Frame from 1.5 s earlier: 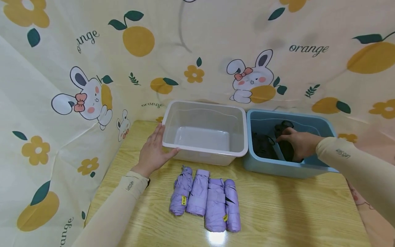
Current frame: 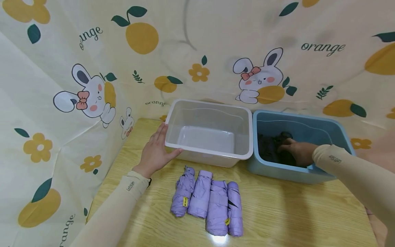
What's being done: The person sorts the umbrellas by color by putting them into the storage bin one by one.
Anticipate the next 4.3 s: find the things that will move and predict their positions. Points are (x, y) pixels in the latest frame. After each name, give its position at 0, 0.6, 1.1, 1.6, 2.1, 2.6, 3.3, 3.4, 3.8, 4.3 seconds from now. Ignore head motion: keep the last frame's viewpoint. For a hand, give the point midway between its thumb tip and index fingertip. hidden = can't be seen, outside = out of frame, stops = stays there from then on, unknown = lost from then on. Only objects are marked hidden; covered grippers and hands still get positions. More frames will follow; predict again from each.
right hand: (289, 158) (291, 159) (297, 151) (294, 156) (265, 212) (253, 226) (235, 218) stops

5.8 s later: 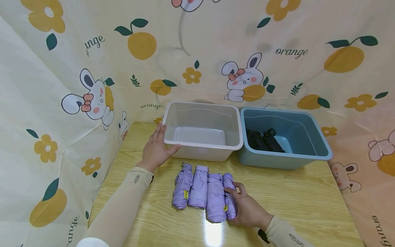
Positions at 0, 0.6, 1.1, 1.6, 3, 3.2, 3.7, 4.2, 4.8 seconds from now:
slim purple folded umbrella with yellow tag: (230, 196) (231, 196) (235, 199) (244, 202) (240, 142) (235, 133) (226, 121) (220, 128) (215, 134)
right hand: (230, 204) (231, 204) (235, 207) (245, 211) (242, 151) (237, 140) (226, 125) (218, 129) (218, 140)

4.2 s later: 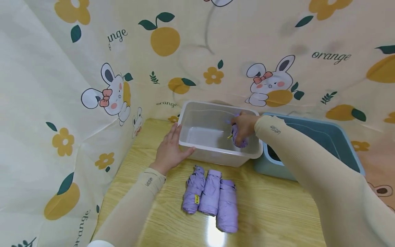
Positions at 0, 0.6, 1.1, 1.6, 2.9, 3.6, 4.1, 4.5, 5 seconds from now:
slim purple folded umbrella with yellow tag: (239, 133) (231, 138) (230, 140) (229, 141) (237, 144) stops
right hand: (236, 134) (235, 144) (237, 148) (237, 153) (260, 185) (245, 218) (228, 212) stops

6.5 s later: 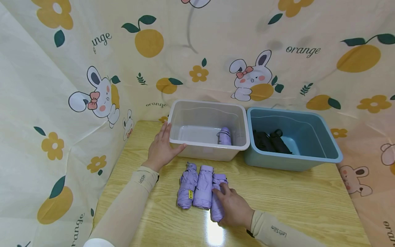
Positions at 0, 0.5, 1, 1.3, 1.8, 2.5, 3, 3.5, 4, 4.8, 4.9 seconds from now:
thick purple folded umbrella: (218, 198) (218, 198) (218, 198) (218, 198) (218, 198) (220, 197) (222, 198) (225, 200) (236, 201) (240, 159) (238, 151)
right hand: (218, 205) (218, 206) (218, 206) (218, 206) (219, 205) (221, 206) (223, 207) (225, 209) (236, 211) (242, 170) (240, 160)

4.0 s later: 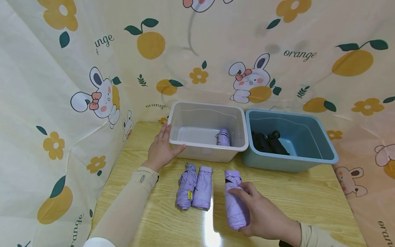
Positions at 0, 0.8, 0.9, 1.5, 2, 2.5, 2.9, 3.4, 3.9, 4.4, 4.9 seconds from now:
thick purple folded umbrella: (236, 200) (240, 159) (238, 151) (220, 125) (212, 127) (211, 133) (211, 136) stops
right hand: (235, 211) (242, 169) (239, 160) (221, 127) (213, 127) (212, 134) (211, 141) (213, 143) (214, 144) (215, 143) (223, 133)

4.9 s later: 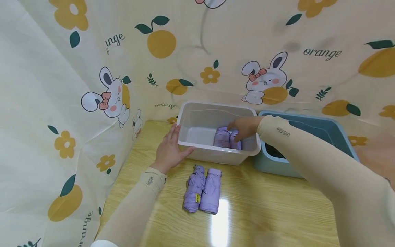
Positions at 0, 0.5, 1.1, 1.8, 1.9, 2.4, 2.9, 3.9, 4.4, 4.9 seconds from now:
right hand: (234, 136) (252, 163) (263, 207) (241, 217) (238, 216) (226, 204) (213, 198) (210, 197) stops

